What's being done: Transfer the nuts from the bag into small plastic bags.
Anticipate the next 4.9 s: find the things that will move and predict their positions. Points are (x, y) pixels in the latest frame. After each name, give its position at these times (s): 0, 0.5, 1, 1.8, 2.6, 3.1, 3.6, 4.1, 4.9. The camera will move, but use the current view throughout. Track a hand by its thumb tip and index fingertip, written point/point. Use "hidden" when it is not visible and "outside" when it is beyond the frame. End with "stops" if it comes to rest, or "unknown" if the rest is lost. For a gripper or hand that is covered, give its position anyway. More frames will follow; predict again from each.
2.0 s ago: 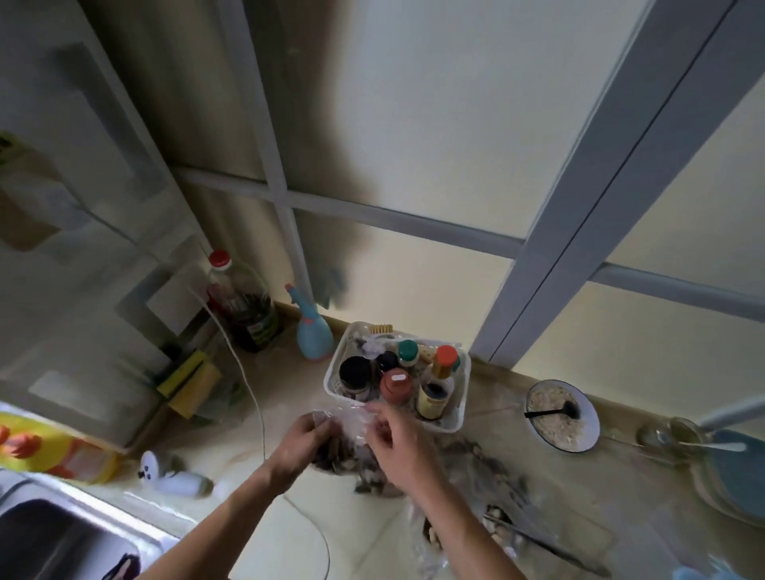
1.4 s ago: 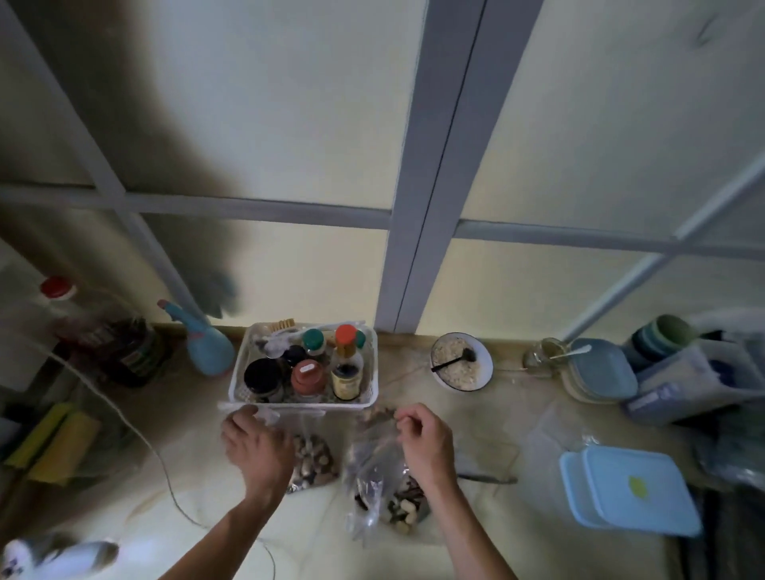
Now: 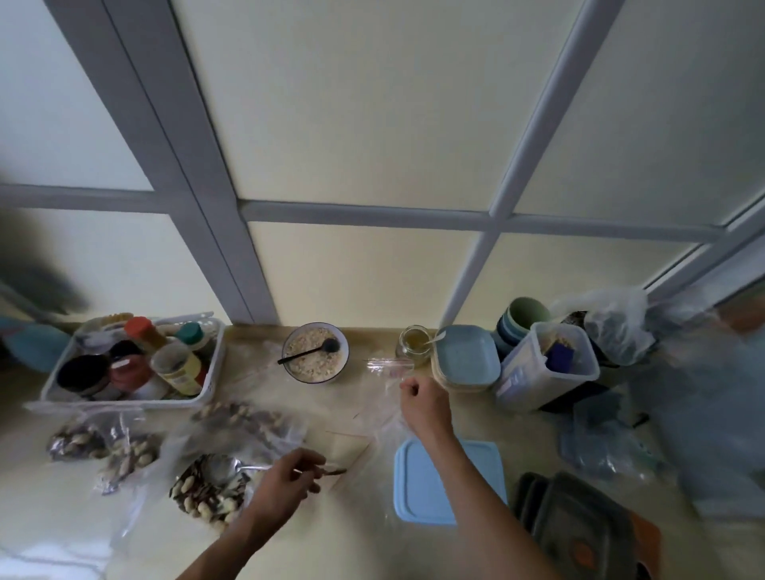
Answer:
small clear zip bag: (382, 395) (381, 410) (349, 470) (263, 479) (223, 494) (219, 476) (186, 481) (189, 504) (206, 515)
left hand: (309, 477)/(320, 468) (272, 469)/(287, 445) (293, 408)/(306, 423) (271, 475)/(271, 482) (196, 490)/(185, 489) (188, 477)/(177, 478) (203, 470)/(193, 465) (208, 516)/(211, 448) (236, 519)/(222, 487)
right hand: (409, 386)/(402, 393) (389, 385)/(397, 378) (330, 432)/(323, 425) (261, 463)/(272, 476) (268, 476)/(265, 484) (254, 487)/(262, 474) (201, 482)/(187, 474) (235, 497)/(193, 469) (317, 450)/(310, 445)

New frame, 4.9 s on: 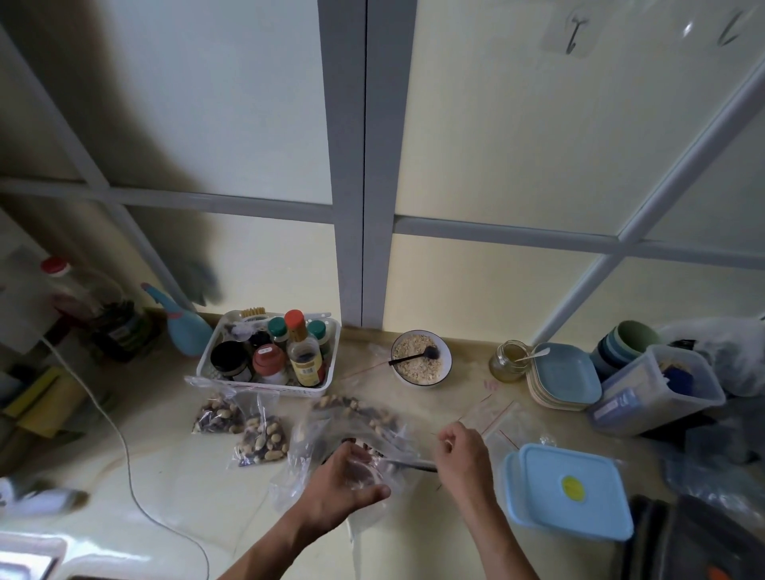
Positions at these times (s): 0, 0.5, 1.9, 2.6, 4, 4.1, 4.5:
small clear zip bag: (361, 488) (338, 482) (306, 395) (338, 448) (320, 467) (319, 468) (328, 460)
large clear plastic bag of nuts: (347, 442) (347, 442) (372, 418) (370, 433) (357, 454) (361, 452) (370, 454)
long metal spoon: (400, 463) (388, 461) (416, 385) (408, 422) (404, 454) (413, 450) (416, 458)
left hand: (390, 493)/(367, 466) (369, 483)/(354, 472) (325, 383)/(333, 397) (367, 448)/(362, 446) unknown
right hand: (443, 444)/(437, 439) (430, 482)/(430, 478) (421, 375)/(420, 366) (414, 403)/(418, 413) (411, 448)/(397, 449) (418, 446)/(403, 450) (415, 450)/(403, 461)

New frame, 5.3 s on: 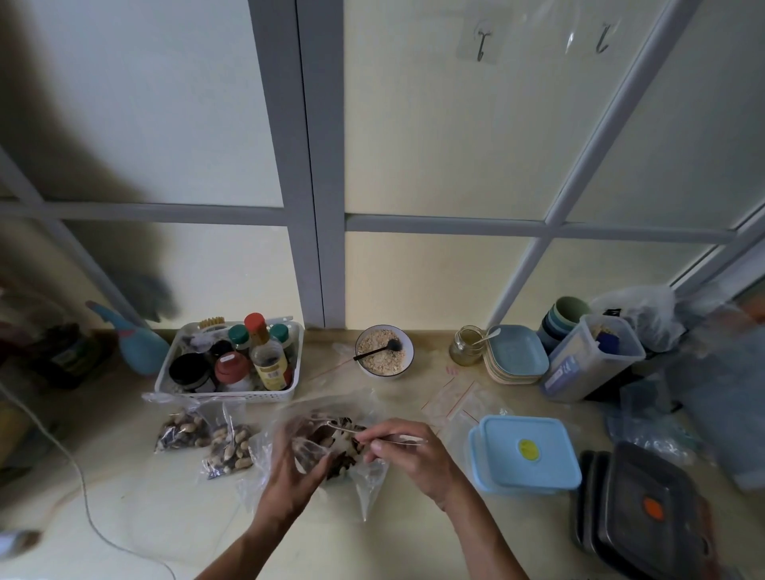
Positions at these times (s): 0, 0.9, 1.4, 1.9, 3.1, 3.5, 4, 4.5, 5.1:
small clear zip bag: (301, 457) hidden hidden (273, 415) (281, 439) (287, 451) (294, 448) (316, 446) (314, 444)
large clear plastic bag of nuts: (335, 448) (335, 448) (330, 448) (334, 423) (317, 435) (323, 437) (329, 438) stops
long metal spoon: (365, 434) (396, 410) (360, 425) (381, 407) (342, 418) (347, 433) (377, 428) (390, 419) (349, 438)
right hand: (375, 441)/(361, 434) (412, 398)/(404, 408) (363, 420)/(360, 431) (386, 396)/(380, 397) (342, 425)/(339, 432) (349, 431)/(341, 429) (389, 422)/(372, 430) (415, 412)/(396, 425) (353, 443)/(338, 438)

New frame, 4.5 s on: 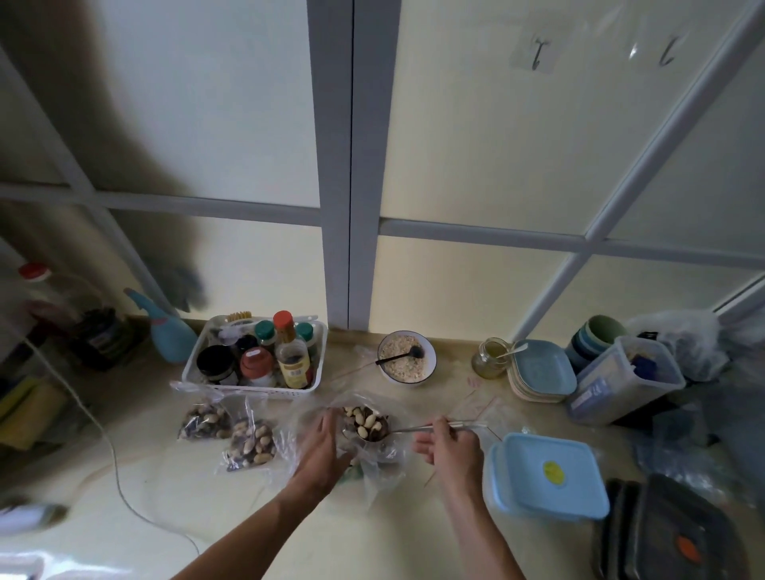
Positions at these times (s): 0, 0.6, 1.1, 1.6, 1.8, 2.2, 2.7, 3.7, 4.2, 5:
small clear zip bag: (335, 448) (333, 446) (332, 437) (312, 431) (317, 425) (318, 395) (317, 397) (330, 426) (339, 430) (331, 435)
large clear plastic bag of nuts: (362, 448) (362, 448) (362, 448) (362, 448) (362, 448) (360, 423) (361, 413) (356, 432) (358, 444) (358, 444)
long metal spoon: (412, 428) (371, 444) (391, 425) (402, 423) (379, 427) (405, 410) (405, 399) (388, 421) (413, 413) (392, 431)
left hand: (358, 455)/(346, 414) (345, 458)/(341, 420) (345, 448)/(336, 413) (328, 439)/(310, 404) (333, 435)/(306, 395) (335, 402)/(316, 367) (335, 408)/(311, 373) (339, 439)/(317, 394) (358, 443)/(332, 396) (358, 452)/(342, 410)
right hand: (438, 423)/(418, 435) (375, 450)/(361, 443) (397, 430)/(383, 421) (414, 406)/(407, 424) (375, 416)/(375, 432) (412, 397)/(409, 403) (412, 386)/(412, 390) (392, 417)/(380, 420) (436, 407)/(423, 411) (396, 424)/(387, 425)

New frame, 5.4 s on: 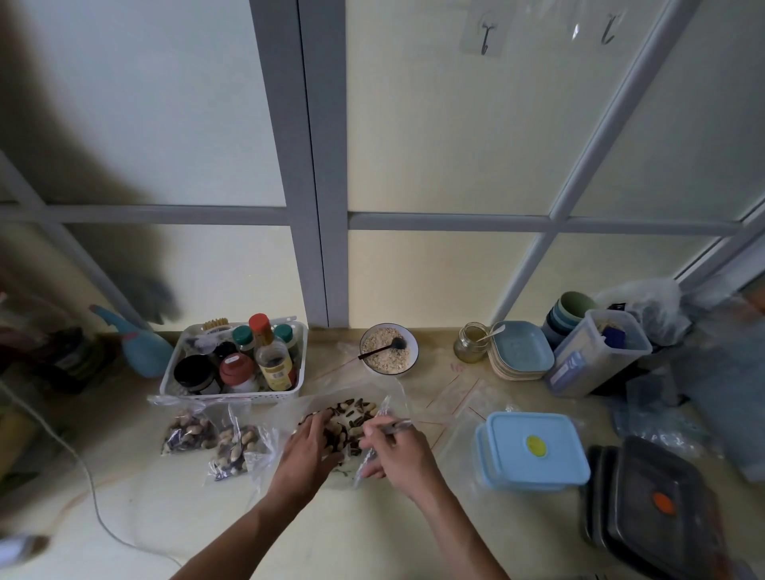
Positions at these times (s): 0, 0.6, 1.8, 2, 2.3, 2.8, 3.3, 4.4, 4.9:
small clear zip bag: (320, 439) (322, 435) (306, 444) (303, 439) (304, 438) (301, 438) (299, 448) (304, 483) (306, 480)
large clear plastic bag of nuts: (348, 437) (348, 437) (348, 437) (348, 437) (348, 437) (335, 439) (335, 441) (314, 448) (304, 443)
long metal spoon: (373, 432) (353, 444) (350, 420) (382, 411) (367, 422) (352, 437) (352, 449) (357, 431) (350, 435)
left hand: (346, 454)/(332, 414) (331, 474)/(311, 412) (322, 442)/(312, 446) (308, 442)/(300, 437) (308, 442)/(293, 429) (306, 445)/(299, 438) (305, 458)/(301, 452) (305, 497)/(302, 474) (304, 498)/(303, 476)
right hand: (370, 426)/(360, 433) (347, 455)/(331, 445) (367, 415)/(353, 416) (392, 406)/(383, 419) (371, 421)/(360, 419) (357, 432)/(349, 431) (349, 445)/(341, 439) (361, 427)/(351, 434) (351, 438)/(335, 441)

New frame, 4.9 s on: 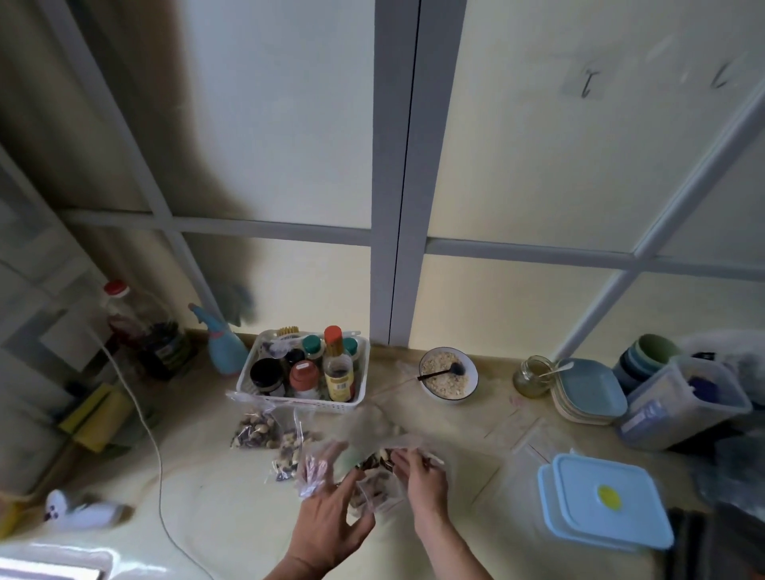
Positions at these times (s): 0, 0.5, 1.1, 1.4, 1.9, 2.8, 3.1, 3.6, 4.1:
small clear zip bag: (371, 493) (410, 478) (398, 475) (398, 469) (390, 469) (387, 462) (388, 474) (382, 472) (260, 453)
large clear plastic bag of nuts: (371, 456) (393, 455) (394, 476) stops
long metal spoon: (409, 454) (449, 439) (471, 445) (477, 450) (440, 448) (459, 432) (449, 444) (427, 429) (390, 430)
left hand: (368, 511)/(368, 488) (417, 511)/(405, 480) (397, 484)/(384, 467) (415, 476)/(400, 459) (401, 470)/(390, 461) (392, 471)/(380, 448) (400, 492)/(399, 466) (387, 447)/(382, 425) (265, 428)/(263, 428)
right hand: (410, 458)/(394, 458) (471, 430)/(454, 447) (501, 438)/(481, 447) (496, 440)/(477, 451) (450, 443)/(435, 447) (474, 443)/(456, 435) (457, 435)/(446, 446) (426, 425)/(424, 443) (385, 429)/(387, 445)

